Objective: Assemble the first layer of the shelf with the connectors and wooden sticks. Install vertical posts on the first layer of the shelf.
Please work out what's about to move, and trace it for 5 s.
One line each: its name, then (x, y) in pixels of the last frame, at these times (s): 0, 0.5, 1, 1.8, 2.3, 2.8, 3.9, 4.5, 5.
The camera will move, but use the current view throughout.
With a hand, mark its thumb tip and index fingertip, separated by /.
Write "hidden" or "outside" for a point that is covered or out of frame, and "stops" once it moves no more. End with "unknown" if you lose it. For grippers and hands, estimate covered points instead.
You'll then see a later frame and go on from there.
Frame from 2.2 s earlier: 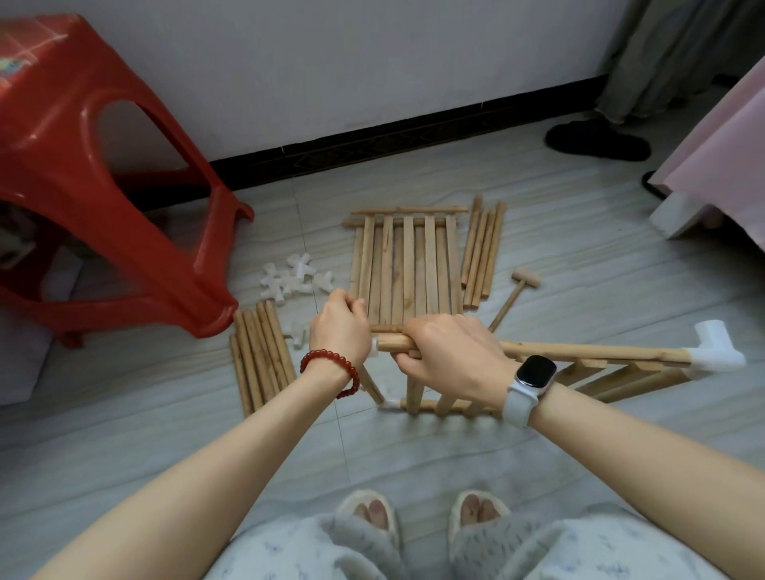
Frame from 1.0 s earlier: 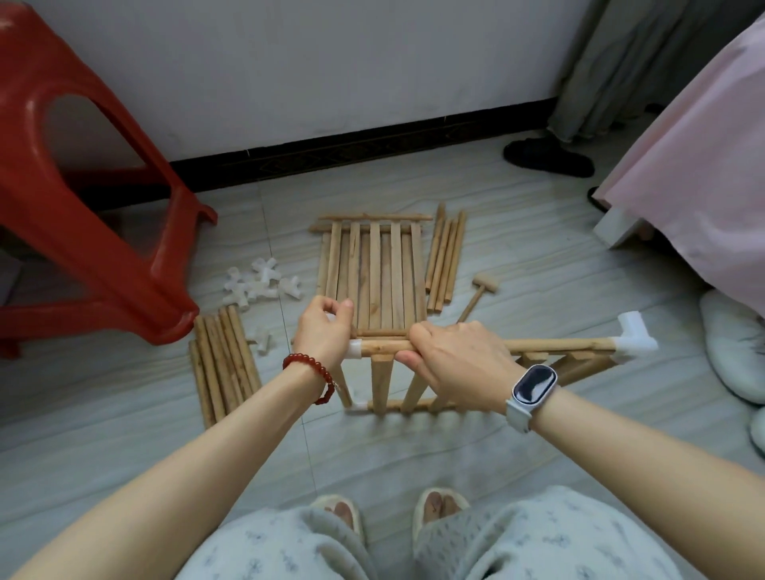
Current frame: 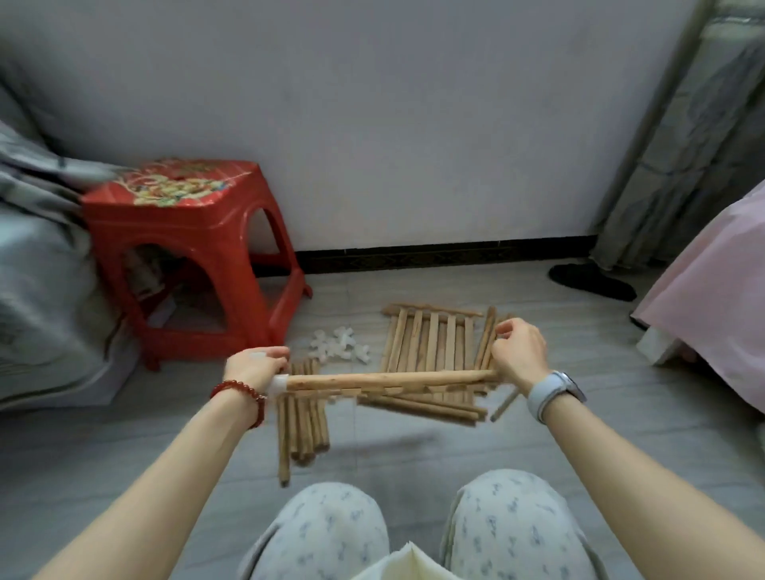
slatted wooden shelf panel with corner connectors: (388, 386) (136, 426) (126, 504) (161, 490) (169, 490) stops
round wooden stick: hidden hidden hidden (270, 394) (248, 394) (282, 416) (261, 423) (254, 440) (254, 440)
round wooden stick: hidden hidden hidden hidden hidden hidden hidden (328, 398) (322, 382)
left hand: (281, 357)/(283, 348) (25, 500)/(35, 472) outside (240, 529)/(213, 488) (261, 512)/(246, 487) (269, 516)/(258, 492) (272, 504)/(262, 481) (242, 464)/(241, 444) (242, 483)/(217, 446)
right hand: (499, 342)/(491, 329) (287, 377)/(291, 381) (270, 477)/(273, 472) (297, 425)/(299, 415) (293, 397)/(286, 393) (313, 382)/(309, 395) (285, 423)/(283, 427) (324, 409)/(334, 404) (318, 392)/(324, 388)

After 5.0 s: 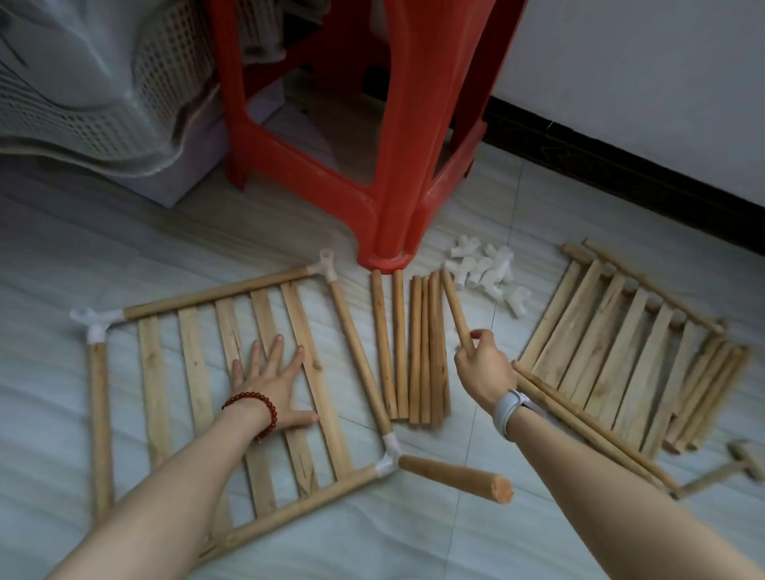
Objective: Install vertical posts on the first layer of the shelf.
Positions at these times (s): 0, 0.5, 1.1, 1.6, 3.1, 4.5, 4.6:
round wooden stick: (461, 325) (417, 303) (397, 275) (343, 209) (368, 214) stops
left hand: (318, 414)/(298, 342) (330, 439)/(317, 361) (327, 436)/(320, 361) (319, 409)/(310, 337) (300, 434)/(306, 339) (303, 463)/(297, 381) (302, 464)/(292, 379)
right hand: (463, 347)/(468, 342) (450, 305)/(444, 296) (430, 272)/(429, 265) (349, 179)/(341, 174) (397, 259)/(399, 241) (425, 342)/(456, 350) (436, 352)/(454, 353)

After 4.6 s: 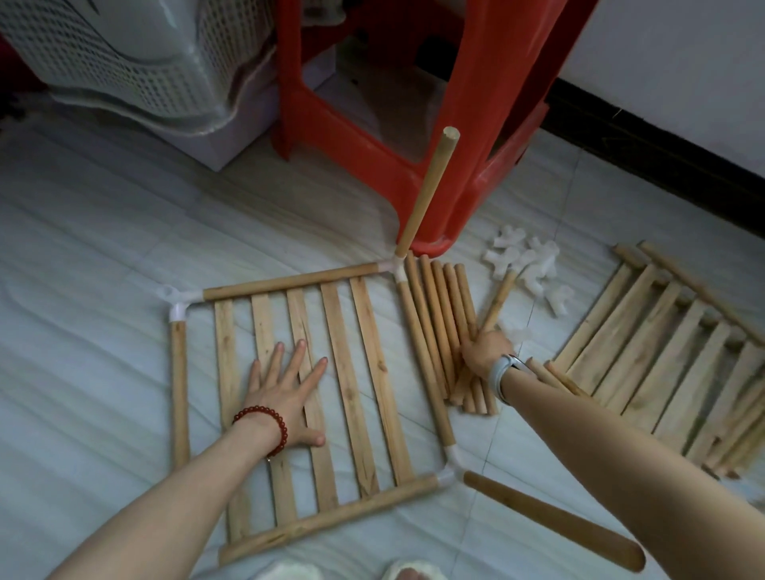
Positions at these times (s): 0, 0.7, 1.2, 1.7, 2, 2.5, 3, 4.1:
round wooden stick: (484, 336) (226, 375) outside outside (60, 228) (64, 232) (65, 229) (58, 228)
left hand: (326, 434)/(323, 352) (262, 311)/(273, 337) (50, 224)/(50, 228) (90, 231)/(89, 238) (128, 240)/(124, 245) (132, 244)/(127, 251) (130, 241)/(130, 248) (274, 427)/(234, 354)
right hand: (468, 341)/(486, 345) (272, 371)/(276, 388) (286, 388)/(274, 340) (287, 395)/(276, 339) (284, 394)/(275, 338) (286, 384)/(274, 336) (291, 392)/(273, 339) (461, 337)/(472, 331)

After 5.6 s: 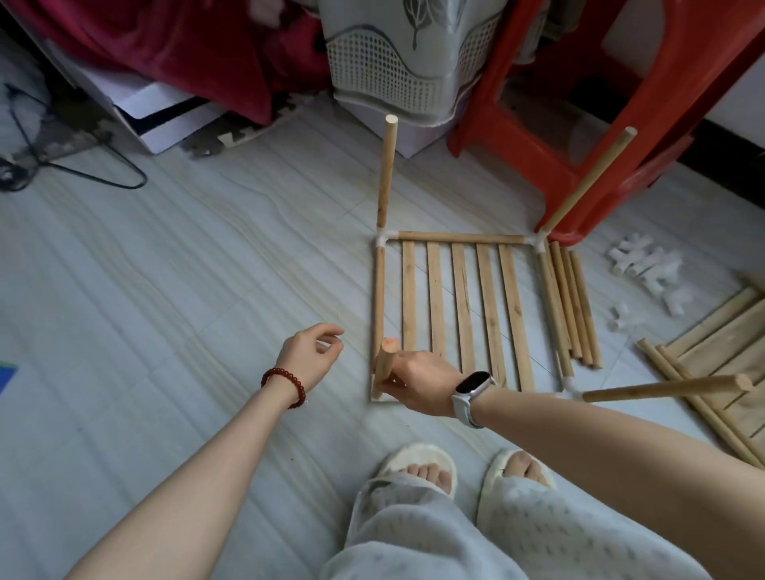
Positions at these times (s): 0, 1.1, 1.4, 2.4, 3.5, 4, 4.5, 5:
slatted wooden shelf panel with corner connectors: (461, 311) (461, 311) (467, 294) (460, 300) stops
round wooden stick: (384, 368) (376, 298) (370, 312) (371, 335) (400, 332) stops
white plastic connector: (677, 300) (677, 300) (677, 300) (677, 300) (677, 300) (677, 300) (664, 305) (691, 312)
left hand: (336, 341)/(344, 333) (389, 260)/(383, 303) (378, 275)/(371, 319) (373, 294)/(373, 334) (442, 266)/(425, 253) (585, 266)/(580, 242) (560, 312)/(562, 282) (603, 304)/(599, 294)
right hand: (377, 380)/(385, 380) (446, 366)/(434, 357) (447, 364)/(434, 355) (527, 334)/(523, 335) (671, 322)/(661, 318) (694, 303)/(689, 288) (668, 313)/(666, 293) (707, 310)/(691, 304)

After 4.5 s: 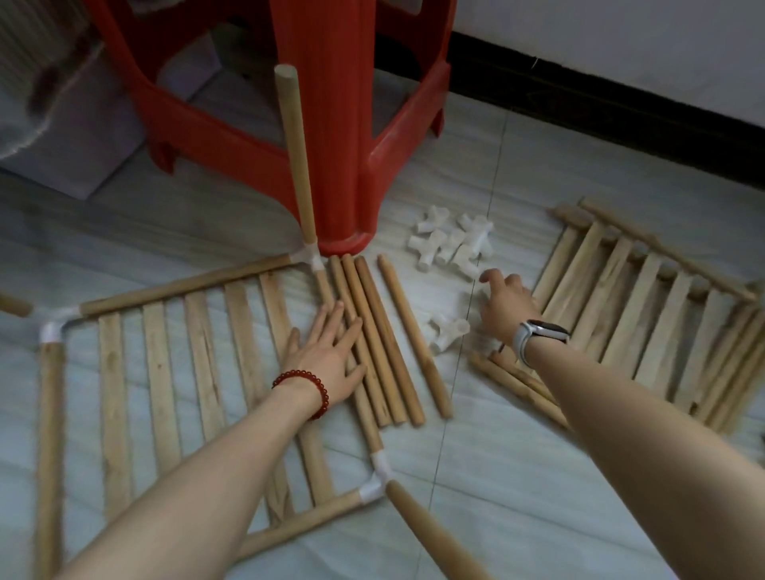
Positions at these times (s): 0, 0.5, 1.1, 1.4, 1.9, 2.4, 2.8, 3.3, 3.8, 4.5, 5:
round wooden stick: (440, 541) (440, 541) outside outside outside outside outside (421, 523) stops
round wooden stick: (298, 155) (298, 155) (298, 155) (298, 155) (298, 155) (298, 155) (298, 155) (298, 155) (298, 155) (293, 168) (302, 219)
white plastic connector: (488, 291) (492, 330) (518, 485) (505, 485) (466, 474) (466, 442) (445, 423) (450, 426) (447, 499) stops
white plastic connector: (448, 331) (448, 331) (448, 331) (448, 331) (448, 331) (448, 331) (448, 331) (448, 331) (448, 331) (400, 130) (288, 71)
left hand: (364, 359)/(358, 311) (375, 373)/(377, 345) outside/(502, 578) outside/(503, 572) outside/(478, 523) outside outside outside/(507, 567) (310, 258)/(304, 240) (286, 102)/(291, 94) (295, 164)/(304, 148)
right hand: (493, 301)/(486, 274) (509, 327)/(488, 324) outside/(567, 547) outside outside (508, 574)/outside (505, 545)/(463, 546) outside (466, 333)/(477, 320) (402, 150)/(400, 141) (294, 89)/(277, 50)

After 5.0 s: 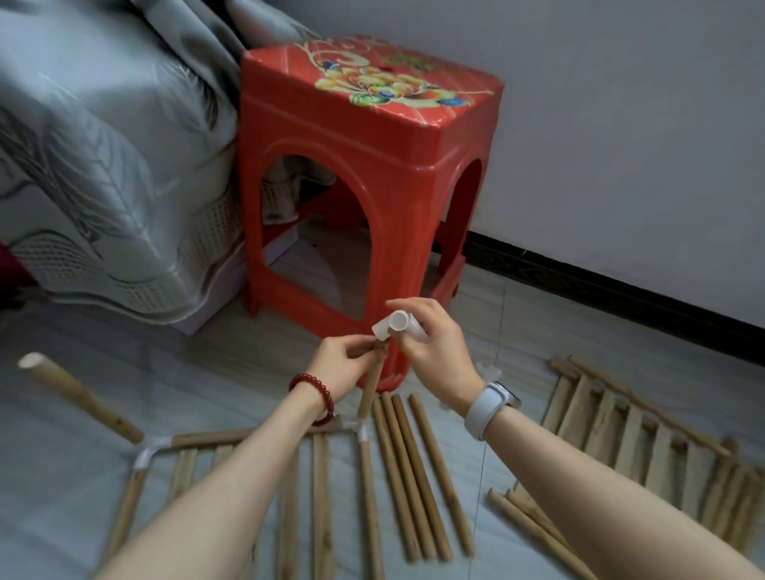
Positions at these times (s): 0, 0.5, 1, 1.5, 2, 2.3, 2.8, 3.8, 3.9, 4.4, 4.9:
white plastic connector: (399, 325) (397, 327) (390, 330) (379, 332) (387, 334) (377, 336) stops
white plastic connector: hidden hidden hidden hidden hidden hidden (480, 392) (401, 478) (368, 503) outside outside
left hand: (380, 350)/(384, 338) (383, 328)/(386, 332) (374, 324)/(388, 320) (356, 323)/(368, 320) (360, 331)/(365, 313) (362, 324)/(369, 308) (397, 336)/(408, 313) (351, 405)/(364, 357) (294, 439)/(309, 391) outside outside
right hand: (393, 322)/(385, 301) (407, 332)/(395, 300) (394, 333)/(383, 306) (378, 328)/(377, 313) (382, 328)/(395, 331) (400, 324)/(395, 321) (483, 410)/(479, 382) (409, 462)/(400, 464) (381, 477)/(376, 502) outside outside

